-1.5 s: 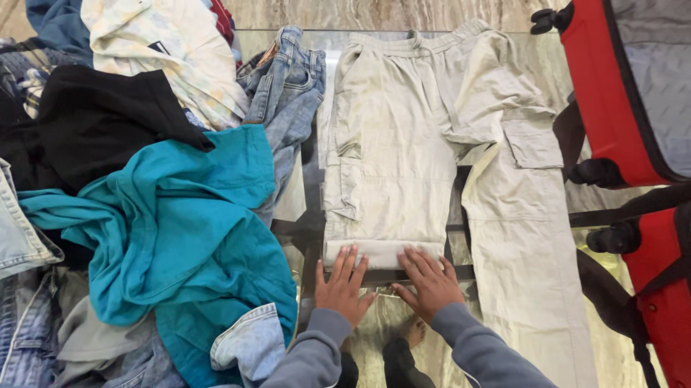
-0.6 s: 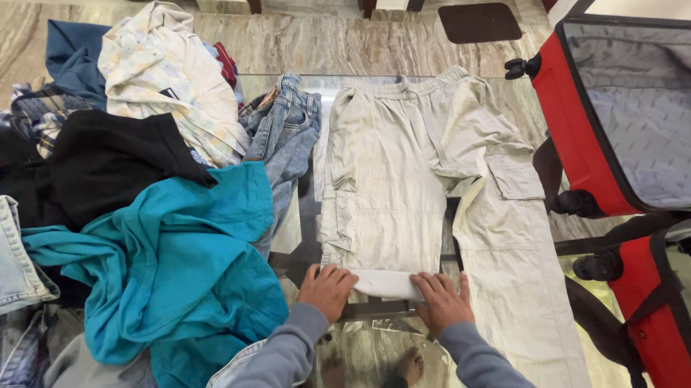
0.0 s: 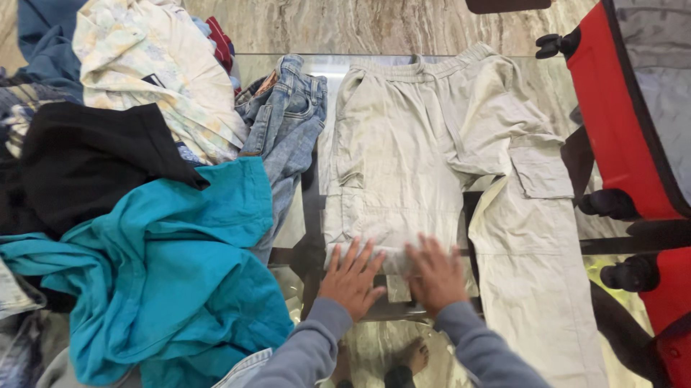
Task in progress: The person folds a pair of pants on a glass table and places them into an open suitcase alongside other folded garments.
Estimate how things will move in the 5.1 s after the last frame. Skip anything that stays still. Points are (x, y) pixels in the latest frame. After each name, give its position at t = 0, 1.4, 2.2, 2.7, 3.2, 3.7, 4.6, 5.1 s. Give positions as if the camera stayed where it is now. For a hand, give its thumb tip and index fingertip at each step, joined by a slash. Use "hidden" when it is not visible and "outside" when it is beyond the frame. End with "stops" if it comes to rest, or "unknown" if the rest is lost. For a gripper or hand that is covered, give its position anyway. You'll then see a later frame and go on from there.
left hand: (379, 289)/(379, 254) (360, 247)/(364, 237) (366, 246)/(364, 212) (357, 239)/(358, 222) (369, 209)/(374, 195) (378, 232)/(378, 202) (395, 201)/(387, 166) (394, 198)/(389, 160)
right hand: (408, 276)/(409, 243) (435, 247)/(432, 238) (408, 253)/(415, 218) (422, 236)/(423, 224) (423, 212)/(426, 194) (415, 234)/(417, 201) (400, 209)/(420, 170) (394, 210)/(418, 168)

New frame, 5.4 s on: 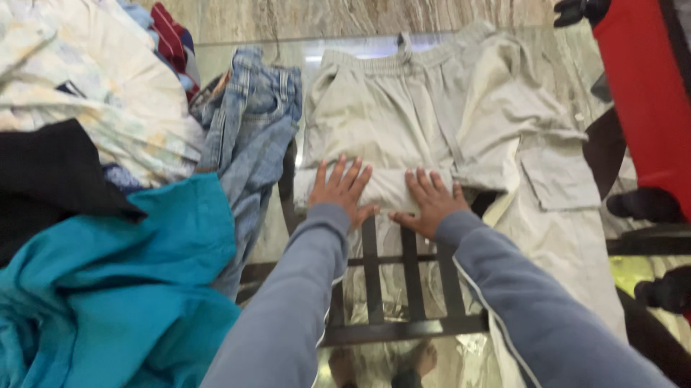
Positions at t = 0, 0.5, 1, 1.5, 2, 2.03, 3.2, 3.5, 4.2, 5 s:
light beige cargo pants: (458, 160) (468, 156) (468, 156) (480, 162) (481, 166) (483, 166) (497, 172) (499, 177) (494, 175) (498, 197)
left hand: (378, 208)/(370, 166) (413, 287)/(395, 239) outside outside outside outside outside outside outside outside
right hand: (390, 217)/(410, 170) (530, 340)/(555, 299) outside outside outside outside outside outside outside outside

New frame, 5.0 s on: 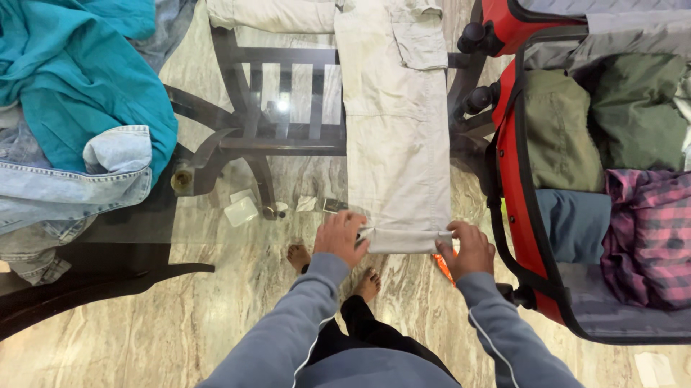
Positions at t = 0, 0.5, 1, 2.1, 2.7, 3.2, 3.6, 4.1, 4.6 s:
light beige cargo pants: (367, 32) (358, 26) (350, 19) (345, 29) (348, 16) (347, 13) (341, 9) stops
left hand: (366, 241)/(361, 225) (352, 248)/(359, 242) (354, 233)/(354, 228) (348, 250)/(362, 229) (344, 238)/(359, 232) (356, 230)/(354, 221) (351, 213)/(346, 204) (364, 234)/(368, 199) (351, 224)/(361, 201)
right hand: (437, 244)/(447, 229) (434, 256)/(432, 242) (438, 229)/(439, 223) (419, 252)/(415, 220) (414, 252)/(415, 226) (421, 217)/(420, 212) (416, 209)/(420, 203) (385, 230)/(394, 192) (416, 228)/(427, 197)

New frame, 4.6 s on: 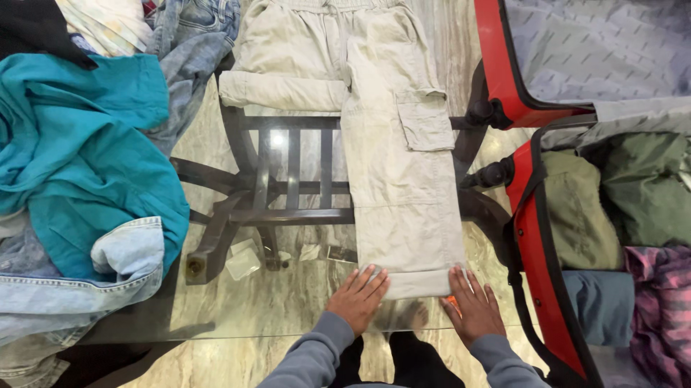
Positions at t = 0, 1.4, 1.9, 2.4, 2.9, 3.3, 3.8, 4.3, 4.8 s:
light beige cargo pants: (358, 93) (373, 106) (363, 94) (364, 94) (352, 94) (348, 98) (344, 95) (345, 94) (355, 98)
left hand: (379, 302)/(387, 277) (396, 289)/(393, 256) (388, 286)/(396, 260) (383, 284)/(396, 265) (391, 284)/(397, 277) (382, 269)/(393, 255) (382, 269)/(386, 238) (382, 268)/(376, 235) (393, 278)/(391, 246)
right hand: (443, 302)/(451, 268) (428, 282)/(433, 247) (450, 277)/(453, 244) (456, 278)/(449, 253) (456, 284)/(450, 260) (452, 261)/(456, 253) (423, 281)/(427, 244) (430, 280)/(430, 243) (435, 270)/(432, 238)

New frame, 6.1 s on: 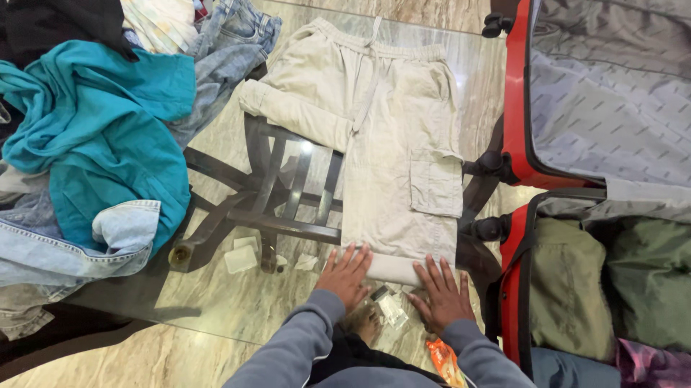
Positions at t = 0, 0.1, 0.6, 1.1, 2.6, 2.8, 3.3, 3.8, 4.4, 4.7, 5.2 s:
left hand: (369, 287)/(370, 252) (365, 282)/(370, 251) (361, 268)/(367, 255) (365, 248)/(366, 241) (371, 276)/(359, 236) (363, 277)/(355, 241) (354, 263)/(358, 234) (357, 241)/(358, 229) (362, 232)/(369, 214) (361, 224)/(375, 214) (372, 211)/(383, 203)
right hand: (410, 297)/(416, 263) (411, 296)/(417, 261) (424, 281)/(422, 262) (422, 255)/(430, 246) (419, 273)/(444, 241) (419, 273)/(444, 240) (420, 273)/(446, 242) (433, 260)/(440, 238) (415, 230)/(430, 207) (415, 242)/(422, 213) (432, 226)/(438, 214)

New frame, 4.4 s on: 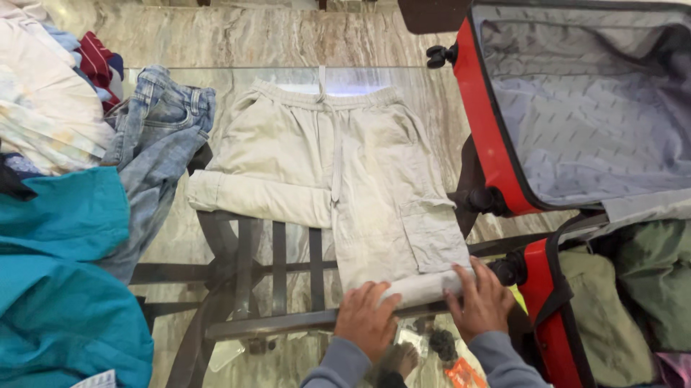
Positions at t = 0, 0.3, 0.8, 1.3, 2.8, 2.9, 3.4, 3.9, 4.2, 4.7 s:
light beige cargo pants: (341, 190) (347, 189) (354, 189) (351, 194) (350, 184) (348, 183) (350, 189) (349, 175) stops
left hand: (392, 320)/(395, 297) (386, 307)/(399, 290) (393, 287)/(402, 274) (417, 322)/(404, 278) (417, 294)/(409, 250) (412, 287)/(410, 249) (399, 256)/(398, 253) (386, 208)/(378, 203) (393, 231)/(385, 198) (334, 217)/(313, 184)
right hand: (445, 294)/(453, 264) (447, 306)/(444, 270) (460, 284)/(460, 265) (430, 304)/(439, 258) (417, 279)/(428, 230) (418, 278)/(428, 229) (443, 265)/(442, 245) (432, 212)/(443, 203) (411, 209)/(414, 186) (386, 240)/(391, 204)

